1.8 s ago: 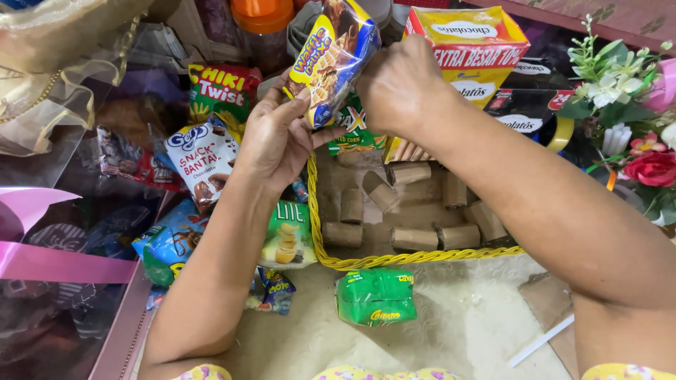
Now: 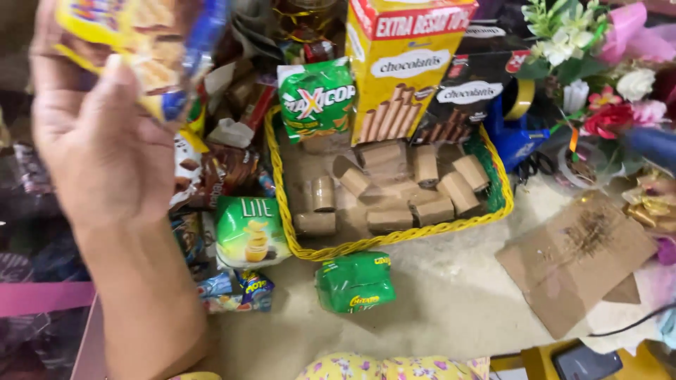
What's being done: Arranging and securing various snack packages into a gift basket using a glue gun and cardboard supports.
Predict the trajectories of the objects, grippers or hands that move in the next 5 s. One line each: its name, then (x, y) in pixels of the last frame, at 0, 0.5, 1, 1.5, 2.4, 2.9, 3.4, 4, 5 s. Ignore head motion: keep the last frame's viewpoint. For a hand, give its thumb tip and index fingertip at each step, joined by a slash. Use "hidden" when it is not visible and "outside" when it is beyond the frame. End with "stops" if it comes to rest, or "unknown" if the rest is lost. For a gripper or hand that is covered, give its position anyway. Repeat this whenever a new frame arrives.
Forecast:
yellow Waffle Deluxe snack pack: (143, 47) (162, 41) (171, 42) (189, 42) (303, 39) (306, 48) (307, 49) (309, 49) (316, 63)
blue hot glue gun: hidden (343, 56) (330, 41) (335, 40) (600, 103) (632, 183) (663, 260) (580, 264) (580, 264)
left hand: (123, 67)/(57, 5) (132, 71)/(75, 17) (142, 71)/(90, 18) (162, 74)/(113, 22) (273, 59)/(260, 4) (274, 64)/(268, 23) (274, 74)/(269, 28) (288, 71)/(279, 13) (287, 84)/(289, 37)

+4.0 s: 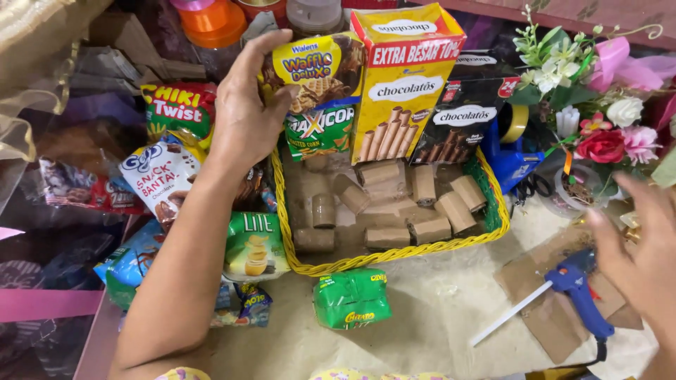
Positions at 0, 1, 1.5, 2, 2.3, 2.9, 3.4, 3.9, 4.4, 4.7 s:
yellow Waffle Deluxe snack pack: (313, 70) (319, 82) stops
left hand: (294, 89)/(286, 38) (292, 101)/(294, 59) (291, 98)/(290, 49) (296, 103)/(288, 51) (294, 103)/(288, 50) (295, 103)/(288, 52) (295, 104)/(287, 51) (293, 104)/(287, 51) (298, 102)/(286, 52) (292, 101)/(286, 52)
right hand: (593, 210)/(619, 169) (393, 90)/(361, 49) (570, 139)/(571, 95) (519, 137)/(535, 169) (520, 140)/(517, 150) (528, 168)/(535, 182) (540, 166)/(538, 171) (526, 172)/(523, 175) (525, 170)/(524, 187) (529, 172)/(534, 190)

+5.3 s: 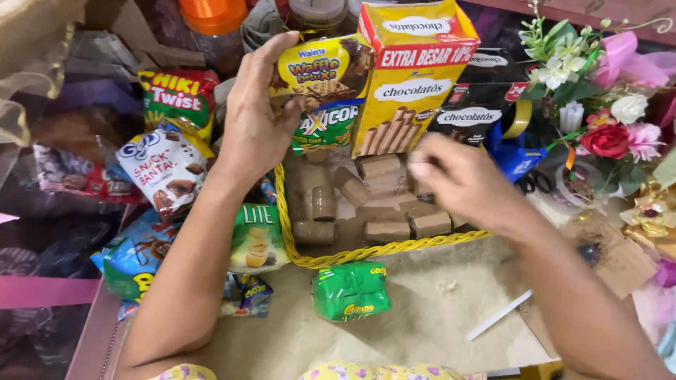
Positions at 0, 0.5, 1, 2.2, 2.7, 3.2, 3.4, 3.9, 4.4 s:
left hand: (297, 96)/(293, 40) (290, 102)/(289, 40) (289, 106)/(288, 40) (301, 107)/(292, 51) (303, 103)/(292, 49) (306, 101)/(289, 48) (305, 100)/(288, 39) (312, 97)/(257, 16) (313, 101)/(239, 15)
right hand: (415, 165)/(421, 174) (329, 136)/(319, 78) (328, 119)/(344, 109) (328, 137)/(317, 112) (341, 143)/(320, 105) (353, 147)/(348, 133) (346, 147)/(338, 137) (426, 140)/(417, 123) (524, 131)/(535, 172)

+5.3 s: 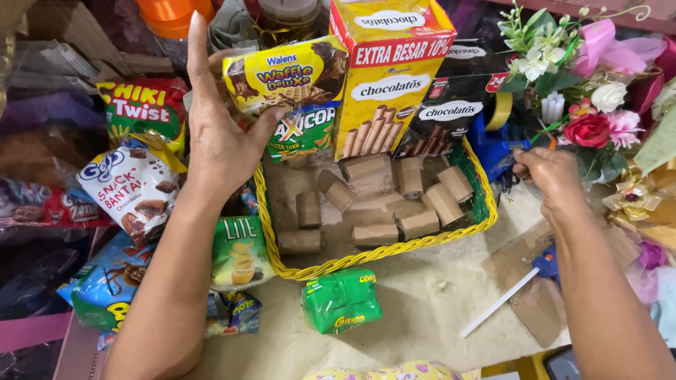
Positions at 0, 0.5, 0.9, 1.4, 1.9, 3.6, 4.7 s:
left hand: (276, 109)/(192, 24) (281, 108)/(196, 22) (282, 108)/(194, 22) (248, 85)/(133, 15) (349, 189)/(330, 137) (170, 10)/(161, 35) (286, 70)/(283, 57)
right hand: (515, 154)/(515, 163) (513, 160)/(512, 164) (510, 159)/(507, 166) (507, 162)/(522, 174) (377, 163)/(359, 157) (277, 65)/(270, 2) (304, 89)/(302, 61)

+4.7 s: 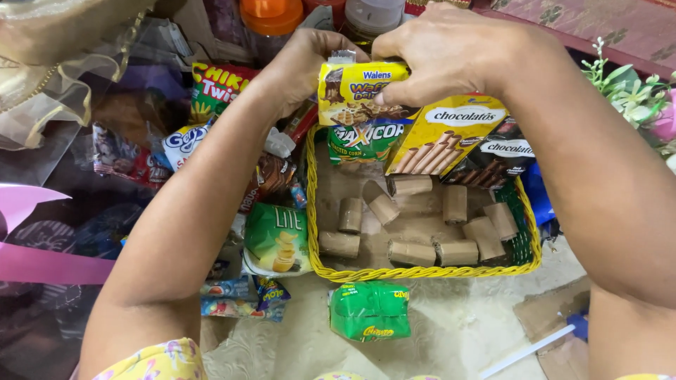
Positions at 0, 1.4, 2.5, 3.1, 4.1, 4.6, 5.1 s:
left hand: (368, 78)/(367, 66) (362, 107)/(367, 102) (361, 101)/(360, 97) (352, 99)/(359, 101) (321, 142)/(339, 134) (351, 146)/(358, 117) (361, 136)/(373, 105)
right hand: (387, 99)/(387, 73) (386, 95)/(395, 90) (388, 96)/(385, 95) (380, 99)/(387, 92) (377, 98)/(383, 91) (379, 99)/(386, 87) (483, 89)/(464, 26)

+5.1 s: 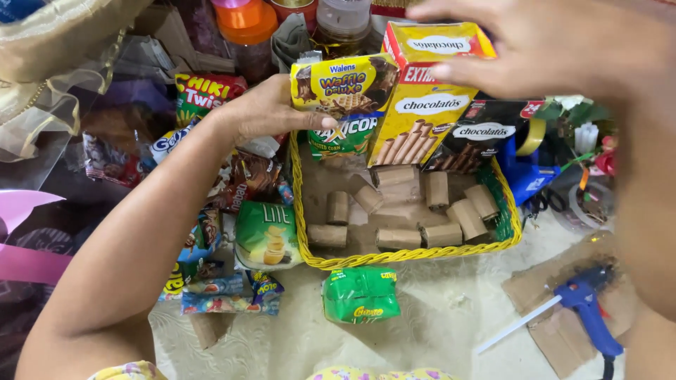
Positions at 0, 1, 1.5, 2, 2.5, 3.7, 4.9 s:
left hand: (334, 126)/(344, 99) outside/(420, 292) (296, 332)/(391, 259) (220, 338)/(297, 244) (116, 356)/(138, 271) (197, 265)/(202, 242) (202, 169)/(163, 125)
right hand: (438, 72)/(417, 19) outside outside/(358, 376) outside/(352, 366) (409, 354)/(398, 320) (438, 360)/(487, 290) (522, 266)/(525, 213)

